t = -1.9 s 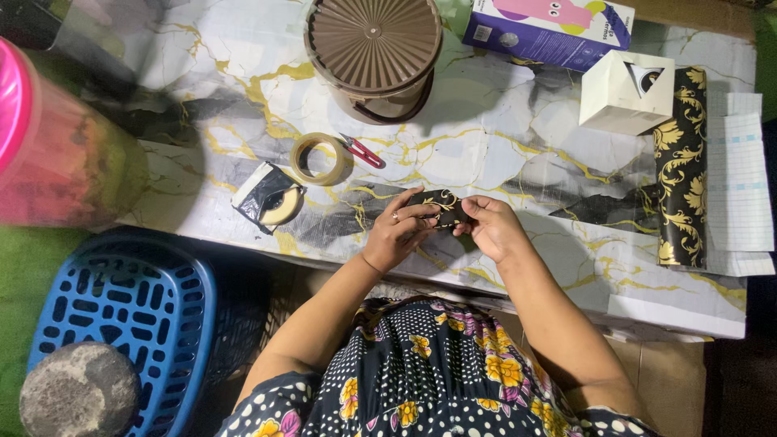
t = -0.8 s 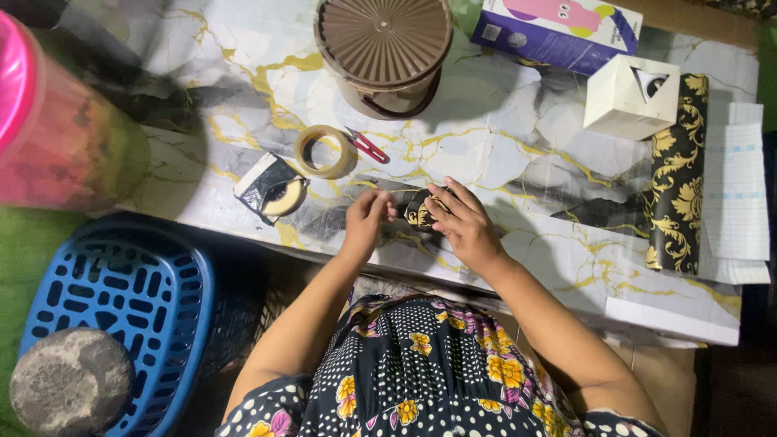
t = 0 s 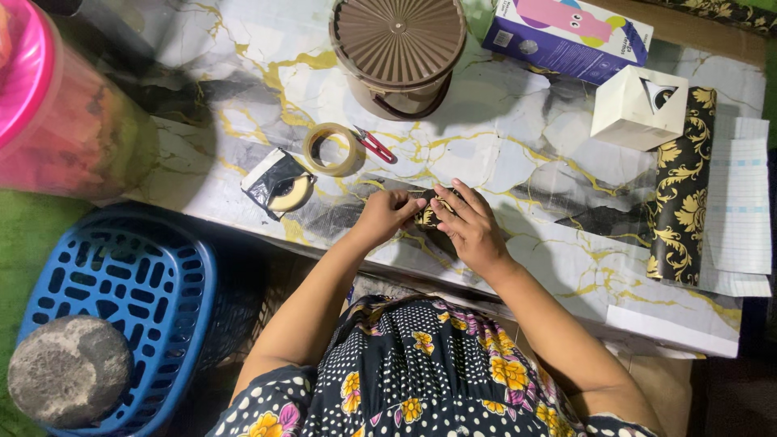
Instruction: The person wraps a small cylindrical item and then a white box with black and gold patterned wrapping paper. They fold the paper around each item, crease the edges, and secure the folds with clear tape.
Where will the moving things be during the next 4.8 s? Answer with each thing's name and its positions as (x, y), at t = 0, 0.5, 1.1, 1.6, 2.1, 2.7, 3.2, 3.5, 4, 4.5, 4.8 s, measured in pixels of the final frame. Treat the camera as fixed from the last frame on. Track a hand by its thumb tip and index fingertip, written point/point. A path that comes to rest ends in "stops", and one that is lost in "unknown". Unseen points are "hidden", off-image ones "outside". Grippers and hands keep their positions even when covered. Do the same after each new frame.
left hand: (423, 202)/(415, 216) (408, 205)/(422, 199) (420, 205)/(428, 186) (424, 209)/(431, 187) (421, 208)/(428, 190) (429, 219)/(431, 193) (417, 214)/(426, 205) (418, 216)/(425, 192) (416, 214)/(426, 202) (415, 214)/(426, 197) (425, 218)/(427, 197)
right hand: (441, 226)/(431, 202) (436, 236)/(435, 198) (451, 199)/(445, 188) (455, 204)/(445, 185) (449, 207)/(443, 190) (444, 216)/(445, 196) (460, 210)/(454, 200) (451, 218)/(447, 198) (441, 224)/(424, 211) (445, 220)/(436, 211) (444, 218)/(435, 210)

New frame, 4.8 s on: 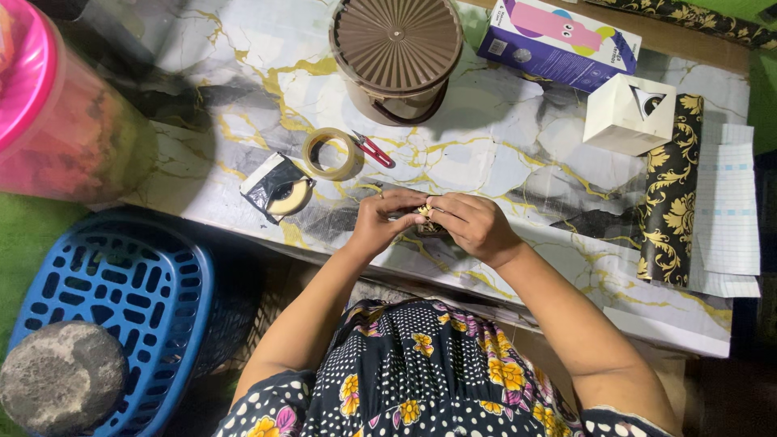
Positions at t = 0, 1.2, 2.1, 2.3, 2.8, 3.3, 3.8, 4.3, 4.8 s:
small cylinder wrapped in black and gold paper: (427, 218) (425, 217) (423, 215) (423, 215) (422, 217) (435, 220) (444, 218) stops
left hand: (423, 221)/(425, 200) (416, 214)/(415, 200) (405, 214)/(411, 195) (408, 216)/(410, 205) (414, 214)/(412, 214) (431, 212)/(431, 205) (446, 208)/(449, 194) (453, 210)/(461, 203) (444, 199)/(454, 200)
right hand: (442, 221)/(434, 212) (431, 213)/(431, 204) (431, 218)/(427, 207) (431, 221)/(425, 208) (431, 217)/(428, 209) (449, 213)/(449, 203) (467, 208)/(464, 198) (474, 217)/(471, 207) (468, 213)/(467, 209)

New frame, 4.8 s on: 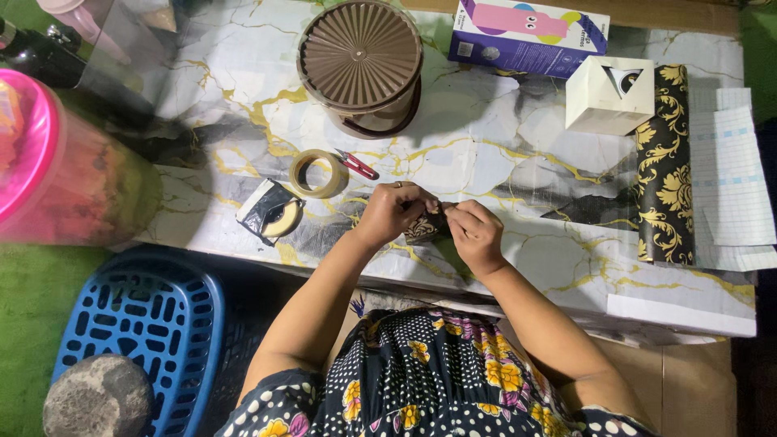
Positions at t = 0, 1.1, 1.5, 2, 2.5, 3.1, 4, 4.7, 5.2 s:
left hand: (423, 203)/(431, 202) (433, 213)/(423, 205) (429, 215)/(428, 202) (425, 210)/(424, 203) (431, 231)/(422, 195) (402, 220)/(400, 212) (399, 211)/(400, 205) (409, 246)/(409, 225) (406, 239)/(413, 227)
right hand: (451, 214)/(449, 210) (444, 215)/(439, 207) (450, 210)/(445, 204) (449, 214)/(442, 203) (445, 214)/(444, 205) (433, 216)/(427, 206) (427, 212)/(425, 202) (434, 239)/(426, 223) (432, 237)/(425, 228)

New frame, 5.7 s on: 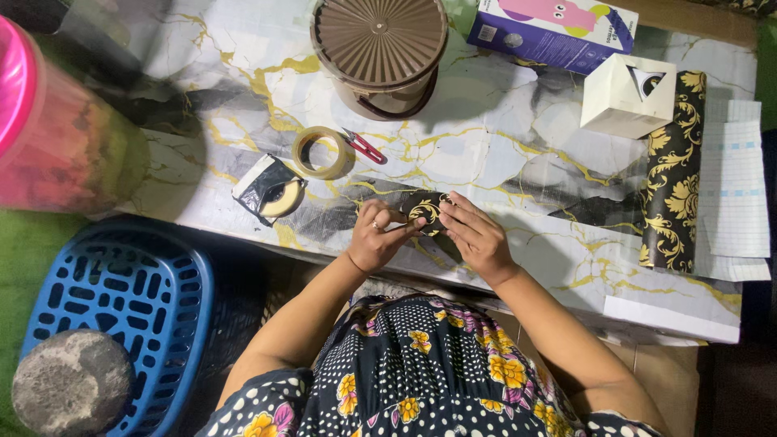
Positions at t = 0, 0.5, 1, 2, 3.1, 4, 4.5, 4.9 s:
left hand: (414, 233)/(425, 221) (384, 218)/(390, 210) (406, 205)/(398, 221) (407, 203)/(396, 213) (403, 213)/(406, 207) (397, 207)/(404, 206) (400, 199)/(402, 211) (398, 197)/(401, 207)
right hand: (448, 228)/(440, 216) (454, 233)/(440, 219) (449, 229)/(440, 218) (446, 235)/(420, 221) (446, 234)/(420, 216) (436, 231)/(408, 209) stops

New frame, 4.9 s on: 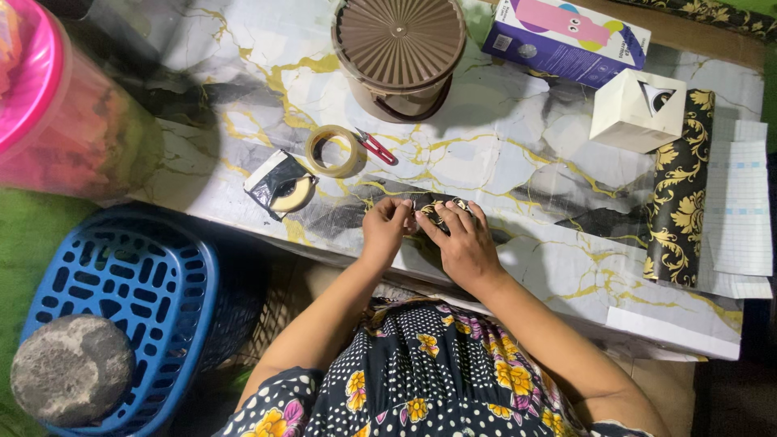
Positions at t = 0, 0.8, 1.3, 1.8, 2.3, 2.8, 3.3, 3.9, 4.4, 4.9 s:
left hand: (409, 199)/(412, 208) (390, 186)/(397, 205) (448, 243)/(460, 207) (444, 242)/(460, 213) (447, 239)/(462, 219) (451, 240)/(466, 222) (448, 236)/(466, 222) (438, 237)/(449, 227) (429, 236)/(436, 222) (436, 219)/(433, 212)
right hand: (444, 236)/(421, 215) (447, 240)/(423, 216) (490, 232)/(488, 223) (464, 219)/(458, 223) (463, 228)/(459, 224) (471, 222)/(464, 227) (465, 217)/(459, 225) (466, 209)/(465, 210) (451, 235)/(451, 227) (452, 216)/(454, 212)

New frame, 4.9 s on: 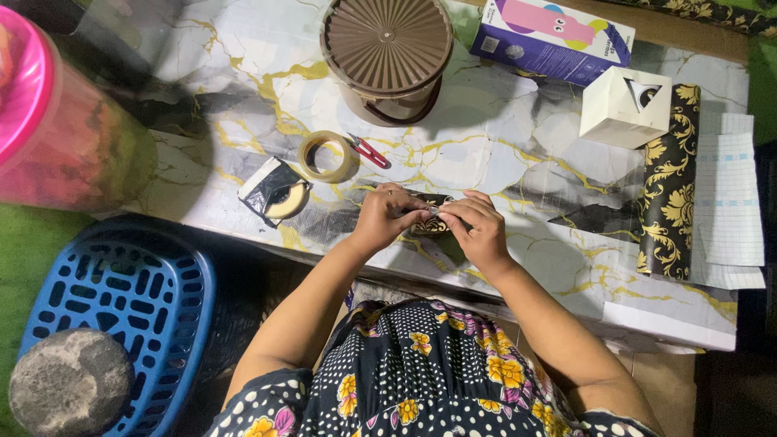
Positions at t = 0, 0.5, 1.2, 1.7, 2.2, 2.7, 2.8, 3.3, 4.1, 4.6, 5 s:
left hand: (427, 216)/(423, 209) (419, 218)/(422, 212) (419, 225)/(415, 219) (425, 219)/(426, 202) (420, 221)/(423, 213) (421, 222)/(421, 216) (420, 221)/(422, 216) (420, 230)/(417, 231) (423, 233)/(424, 230) (417, 240)/(418, 219) (421, 227)/(430, 213)
right hand: (442, 212)/(444, 208) (448, 220)/(442, 214) (445, 220)/(439, 215) (440, 216)/(443, 205) (440, 219)/(442, 213) (442, 220)/(441, 218) (442, 221)/(440, 219) (442, 235)/(440, 229) (450, 225)/(448, 219) (451, 226)/(448, 220) (466, 208)/(470, 195)

